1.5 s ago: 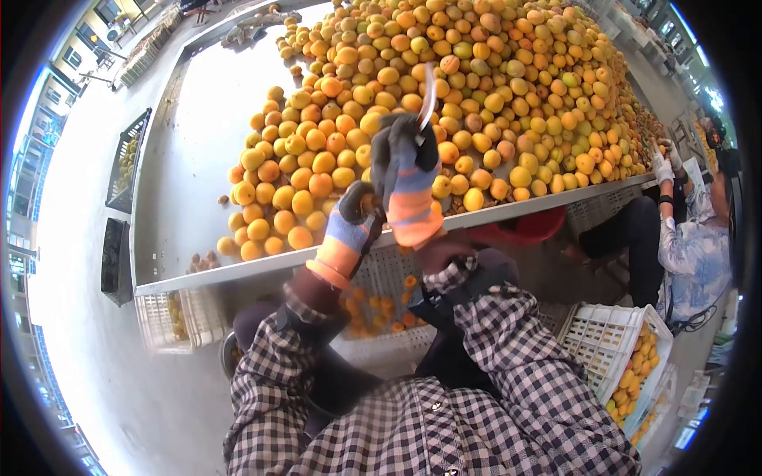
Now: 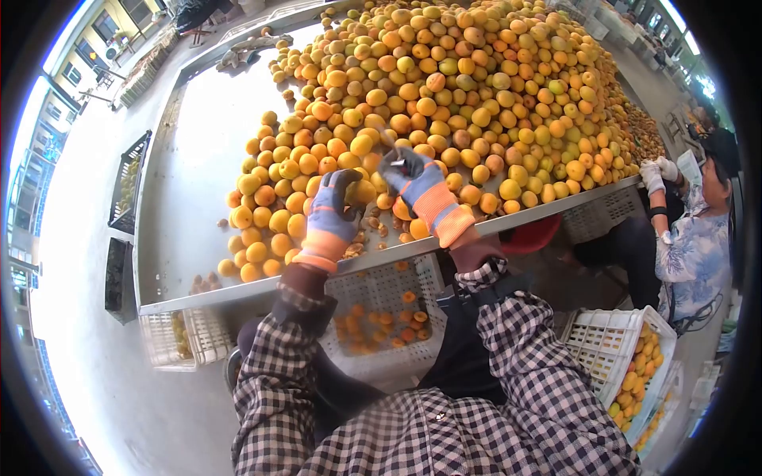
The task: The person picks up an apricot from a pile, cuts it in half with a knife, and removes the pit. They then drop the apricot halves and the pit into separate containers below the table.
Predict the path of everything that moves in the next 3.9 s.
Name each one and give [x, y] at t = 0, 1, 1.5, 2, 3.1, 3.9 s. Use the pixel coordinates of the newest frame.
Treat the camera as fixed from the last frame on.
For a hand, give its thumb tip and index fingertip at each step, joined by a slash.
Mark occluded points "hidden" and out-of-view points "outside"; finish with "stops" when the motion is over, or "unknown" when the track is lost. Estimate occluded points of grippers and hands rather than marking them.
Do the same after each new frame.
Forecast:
curved knife: [391, 148] [333, 206] [326, 208] [328, 206] [334, 188] [325, 193]
yellow apricot: [361, 192] [318, 205] [306, 212] [303, 202] [308, 190] [313, 201]
left hand: [361, 209]/[355, 178] [331, 223]/[312, 182] [313, 228]/[304, 190] [285, 207]/[312, 193] [294, 187]/[335, 197] [325, 202]/[317, 179]
right hand: [379, 163]/[383, 162] [351, 232]/[343, 213] [335, 240]/[326, 220] [335, 238]/[326, 220] [330, 226]/[327, 212] [332, 229]/[325, 184]

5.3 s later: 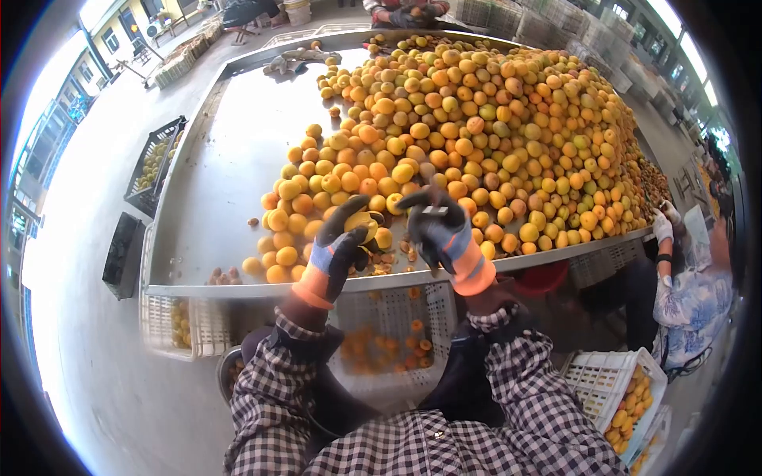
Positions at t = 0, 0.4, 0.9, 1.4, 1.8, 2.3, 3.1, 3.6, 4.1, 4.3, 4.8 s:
curved knife: [426, 190] [491, 171] [494, 174] [476, 172] [474, 168] [461, 194] [482, 162] [429, 176] [384, 217] [382, 221] [374, 223]
yellow apricot: [361, 226] [395, 248] [400, 250] [396, 250] [405, 245] [415, 237] [403, 320] hidden hidden hidden hidden
yellow-orange apricot: hidden hidden hidden hidden hidden hidden hidden [380, 213] [372, 216] [370, 218] [366, 221]
left hand: [366, 234]/[368, 205] [407, 260]/[409, 237] [414, 260]/[414, 240] [410, 257]/[407, 240] [417, 258]/[412, 239] [412, 260]/[417, 239] [393, 261]/[397, 243] [382, 226]/[379, 204] [377, 229]/[377, 202] [374, 232]/[370, 201] [372, 236]/[366, 204]
right hand: [413, 217]/[403, 192] [463, 178]/[445, 171] [466, 188]/[444, 175] [449, 185]/[431, 178] [455, 176]/[436, 179] [447, 187]/[440, 198] [465, 168]/[454, 171] [419, 200]/[415, 196] [388, 242]/[388, 227] [388, 247]/[386, 232] [376, 251]/[375, 232]

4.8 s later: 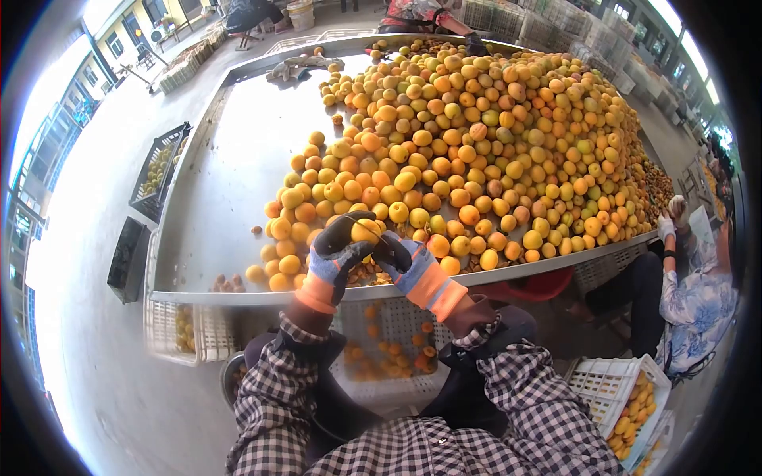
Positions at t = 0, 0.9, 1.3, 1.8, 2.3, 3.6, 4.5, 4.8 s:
curved knife: [375, 233] [373, 229] [368, 219] [365, 231] [374, 219] [424, 206] [466, 175] [455, 177]
yellow-orange apricot: [366, 232] [359, 223] [362, 224] [354, 221] [376, 225] [358, 238] [395, 261] [395, 259]
left hand: [372, 247]/[366, 215] [349, 222]/[366, 211] [355, 223]/[376, 226] [339, 213]/[379, 225] [373, 228]/[376, 217] [369, 257]/[371, 234] [406, 271]/[405, 252] [409, 270]/[407, 248]
right hand: [377, 261]/[376, 243] [373, 261]/[374, 240] [367, 260]/[372, 240] [364, 261]/[365, 246] [381, 252]/[395, 215] [408, 247]/[395, 217] [437, 190]/[425, 188] [421, 199]/[417, 188]

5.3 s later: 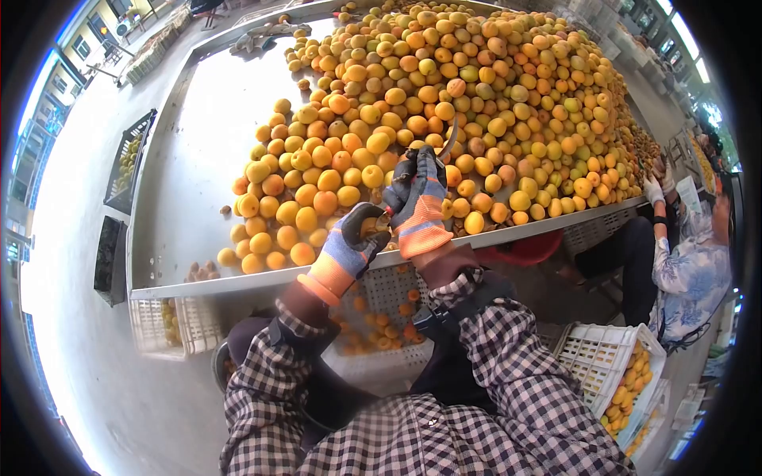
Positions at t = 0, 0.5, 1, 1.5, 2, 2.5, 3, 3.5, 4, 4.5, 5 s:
curved knife: [449, 143] [447, 132] [468, 138] [455, 131] [441, 133] [427, 135] [360, 185] [337, 203] [333, 211] [341, 209] [334, 202]
yellow-orange apricot: [375, 225] [375, 227] [363, 218] [358, 216] hidden hidden hidden hidden hidden hidden hidden
left hand: [387, 237]/[383, 215] [391, 237]/[384, 215] [378, 221]/[364, 211] [374, 222]/[368, 214] [367, 226]/[364, 220] [322, 211]/[314, 194] [337, 213]/[320, 178] [330, 216]/[318, 176] [330, 224]/[319, 187] [318, 201]/[327, 184] [306, 198]/[328, 188]
right hand: [427, 148]/[412, 156] [423, 145]/[407, 152] [445, 139]/[426, 149] [435, 138]/[423, 146] [422, 146]/[411, 153] [408, 152]/[401, 166] [361, 205]/[357, 197] [353, 234]/[351, 218] [341, 242]/[337, 224] [346, 235]/[343, 220] [336, 234]/[332, 213]

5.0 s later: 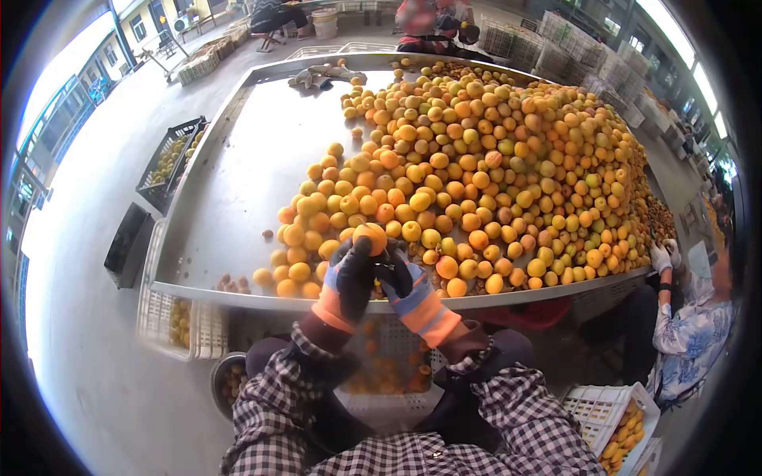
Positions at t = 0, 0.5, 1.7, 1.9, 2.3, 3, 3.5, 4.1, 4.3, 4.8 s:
curved knife: [383, 249] [382, 252] [386, 247] [391, 248] [408, 232] [417, 231] [485, 208] [463, 204] [499, 200] [484, 206]
deep orange apricot: [369, 239] [373, 241] [383, 240] [386, 241] [383, 259] [371, 254] [402, 273] [398, 259] [396, 262] [404, 268]
left hand: [366, 241]/[382, 236] [361, 234]/[392, 242] [395, 252]/[388, 229] [387, 253]/[384, 229] [375, 275]/[385, 236] [375, 260]/[375, 245] [411, 285]/[412, 264] [409, 269]/[413, 250] [406, 268]/[406, 250] [417, 278]/[419, 258]
right hand: [381, 276]/[380, 258] [380, 272]/[379, 258] [380, 270]/[389, 232] [385, 261]/[394, 222] [411, 259]/[401, 229] [401, 246]/[400, 228] [454, 215]/[440, 201] [440, 211]/[436, 204] [469, 204]/[460, 194] [456, 215]/[446, 200]

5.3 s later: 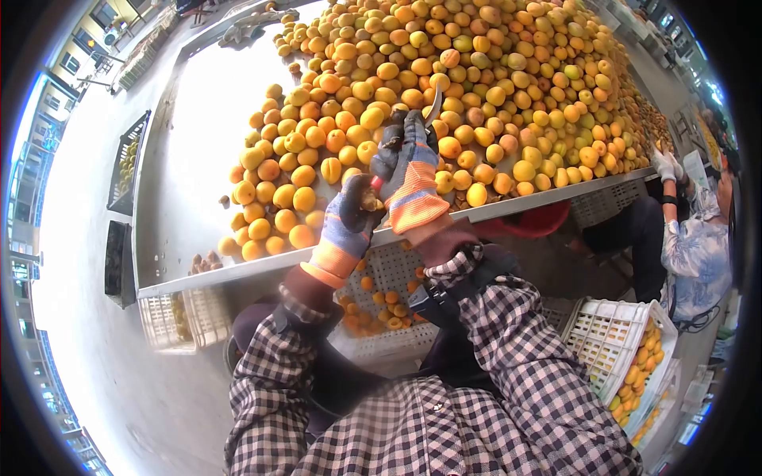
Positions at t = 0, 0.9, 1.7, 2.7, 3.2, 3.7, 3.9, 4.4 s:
curved knife: [433, 113] [375, 110] [374, 121] [323, 187] [322, 185] [326, 178] [325, 183] [322, 191]
deep orange apricot: [371, 199] [325, 187] [298, 230] hidden hidden hidden hidden hidden
left hand: [382, 204]/[375, 180] [349, 186]/[338, 174] [301, 233]/[292, 223] [301, 202]/[309, 172] [297, 205]/[309, 170] [298, 206]/[303, 168] [297, 205]/[303, 167] [297, 210]/[319, 173]
right hand: [414, 108]/[397, 111] [354, 136]/[358, 126] [357, 151]/[359, 137] [334, 217]/[331, 203] [335, 216]/[334, 206] [336, 211]/[330, 199] [339, 217]/[332, 198] [333, 226]/[324, 207]

